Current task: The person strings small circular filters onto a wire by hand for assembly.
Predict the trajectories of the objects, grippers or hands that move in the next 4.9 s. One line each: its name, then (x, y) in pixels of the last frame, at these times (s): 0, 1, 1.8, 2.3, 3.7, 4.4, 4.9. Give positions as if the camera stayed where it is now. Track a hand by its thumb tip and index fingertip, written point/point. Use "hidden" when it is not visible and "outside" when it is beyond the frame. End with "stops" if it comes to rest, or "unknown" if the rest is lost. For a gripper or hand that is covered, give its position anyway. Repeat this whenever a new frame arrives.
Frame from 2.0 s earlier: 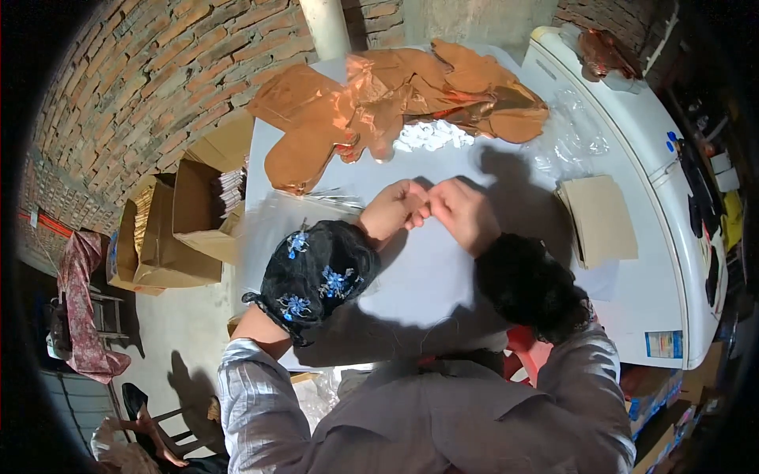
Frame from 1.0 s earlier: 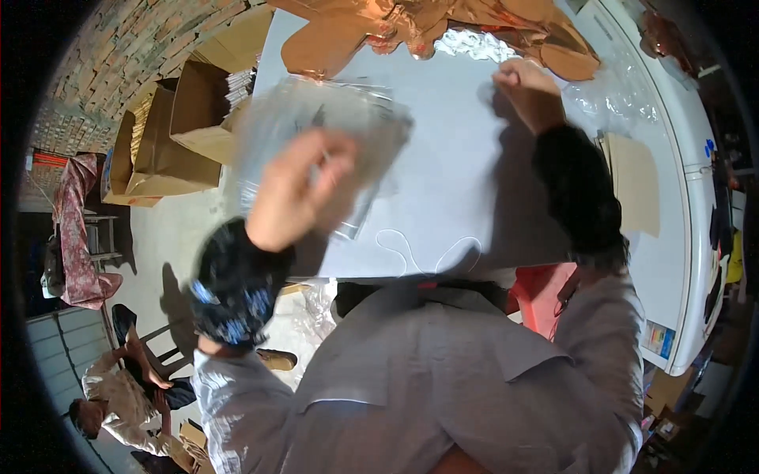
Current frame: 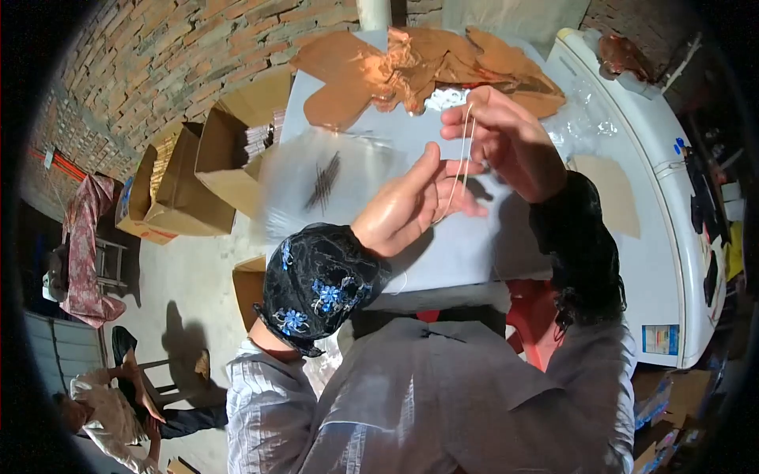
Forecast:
white string: (461, 160) (416, 142) (413, 153) (376, 116) (385, 142) (384, 126) (374, 135)
left hand: (437, 147)/(479, 175) (406, 112)/(419, 102) (401, 148)/(422, 150) (345, 74)/(363, 62) (349, 113)/(390, 135) (333, 97)/(394, 116) (327, 107)/(362, 116)
right hand: (476, 105)/(467, 112) (438, 77)/(408, 80) (428, 122)/(422, 134) (378, 165)/(380, 183) (403, 113)/(392, 121) (400, 121)/(394, 131) (395, 145)/(385, 156)

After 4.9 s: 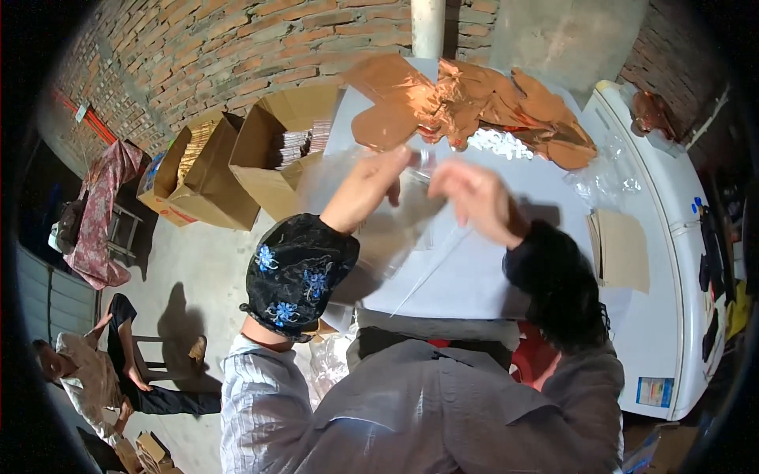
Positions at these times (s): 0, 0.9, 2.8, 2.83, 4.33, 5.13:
white string: (425, 168) (438, 180) (449, 226) (449, 228) (462, 231) (459, 218)
left hand: (391, 135)/(418, 148) (428, 169)/(444, 187) (450, 224)/(453, 227) (450, 227)/(454, 230) (460, 216)/(470, 241) (463, 222)/(463, 229)
right hand: (444, 182)/(433, 190) (456, 187)/(452, 190) (461, 229)/(456, 220) (461, 231)/(455, 222) (478, 231)/(479, 226) (474, 232)/(476, 228)

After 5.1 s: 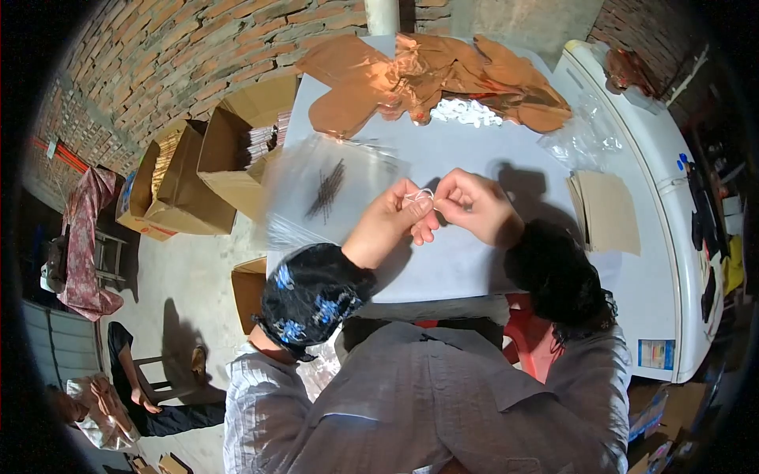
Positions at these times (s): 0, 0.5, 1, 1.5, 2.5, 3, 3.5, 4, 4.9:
white string: (423, 197) (436, 191) (432, 205) (451, 212) (452, 156) (458, 106) hidden hidden hidden
left hand: (428, 201)/(429, 207) (414, 197)/(424, 185) (418, 183)/(440, 225) (443, 221)/(436, 209) (444, 153)/(446, 150) (456, 117)/(457, 115) (428, 107)/(431, 103) (392, 300)/(409, 296) (447, 303)/(456, 287)
right hand: (442, 210)/(443, 205) (451, 186)/(440, 185) (455, 202)/(448, 197) (452, 203)/(446, 201) (462, 170)/(453, 162) (490, 191)/(479, 188) (505, 238)/(496, 238) (459, 311)/(458, 306) (487, 282)/(491, 282)

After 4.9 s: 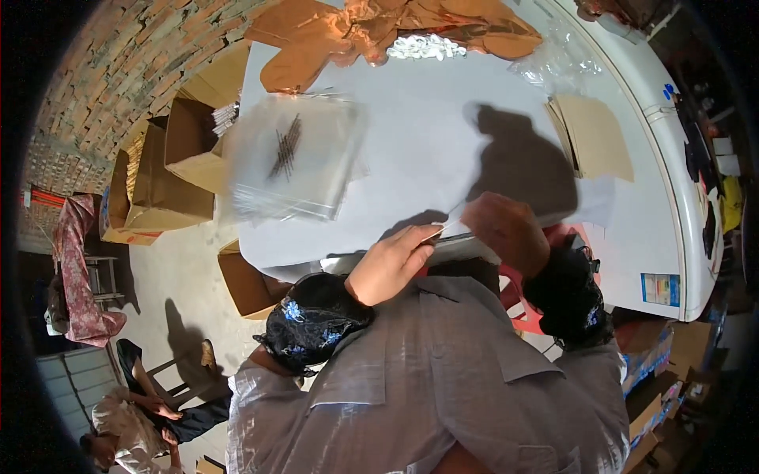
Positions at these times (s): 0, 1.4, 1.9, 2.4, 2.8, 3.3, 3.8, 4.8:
white string: (451, 225) (472, 113) (420, 138) (419, 77) (404, 99) (380, 70) (381, 112) (341, 92)
left hand: (429, 247)/(437, 229) (415, 156)/(429, 188) (314, 75)/(317, 69) (384, 42)/(408, 23) (381, 54)/(412, 43) (318, 116)/(324, 119) (364, 110)/(385, 98) (310, 91)/(339, 77)
right hand: (470, 218)/(474, 218) outside (476, 32)/(472, 50) outside outside (441, 55)/(428, 78) (404, 77)/(401, 87) (365, 146)/(365, 151)

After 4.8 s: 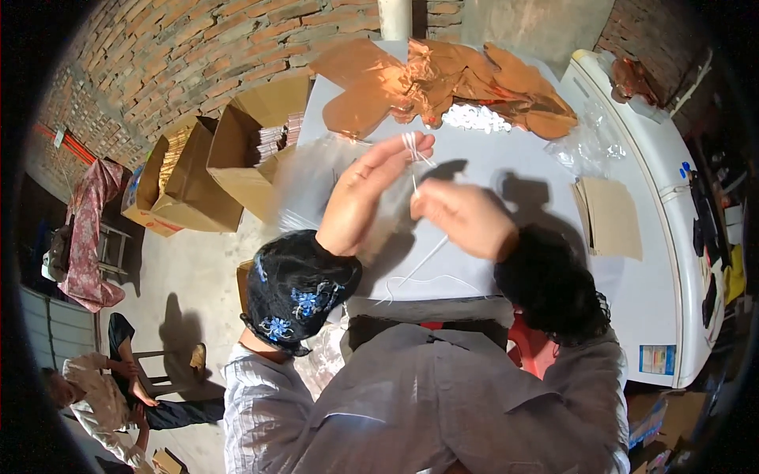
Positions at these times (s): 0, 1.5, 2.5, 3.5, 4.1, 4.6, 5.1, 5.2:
white string: (413, 154) (422, 166) (433, 195) (438, 219) (440, 208) (453, 218) (470, 192) (474, 188)
left hand: (390, 148)/(414, 140) (409, 164)/(433, 160) (418, 199)/(434, 197) (426, 205)/(427, 200) (433, 204)/(437, 206) (431, 232)/(443, 231) (467, 191)/(468, 187) (465, 197)/(469, 189)
right hand: (423, 204)/(421, 209) (445, 154)/(436, 162) (436, 177)/(436, 177) (450, 220)/(446, 216) (453, 210)/(453, 207) (455, 215)/(452, 217) (476, 199)/(476, 191) (479, 194)/(476, 195)

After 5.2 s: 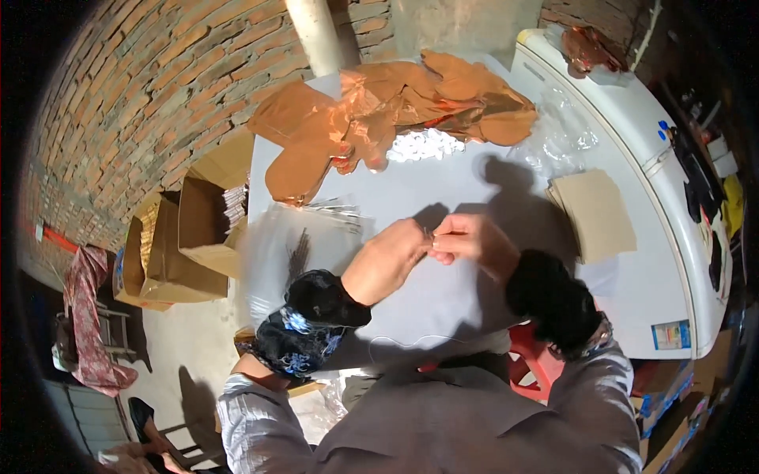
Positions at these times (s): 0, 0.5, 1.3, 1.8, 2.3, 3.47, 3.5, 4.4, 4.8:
white string: (431, 241) (453, 137) hidden hidden hidden hidden hidden hidden hidden
white string: (413, 344) (413, 344) (424, 335) (420, 290) (389, 201) (397, 244) (390, 249) (347, 267) (346, 239)
left hand: (422, 254)/(424, 246) (393, 205)/(406, 186) (395, 350)/(392, 335) (420, 301)/(415, 288) (331, 181)/(352, 176) (383, 257)/(401, 250) (382, 258)/(402, 252) (308, 242)/(327, 232) (323, 225)/(338, 196)
right hand: (437, 245)/(436, 245) (449, 137)/(452, 135) (456, 340)/(458, 333) (431, 283)/(429, 282) (419, 208)/(410, 228) (409, 196)/(409, 215) (407, 196)/(410, 212) (379, 311)/(379, 311) (369, 274)/(370, 278)

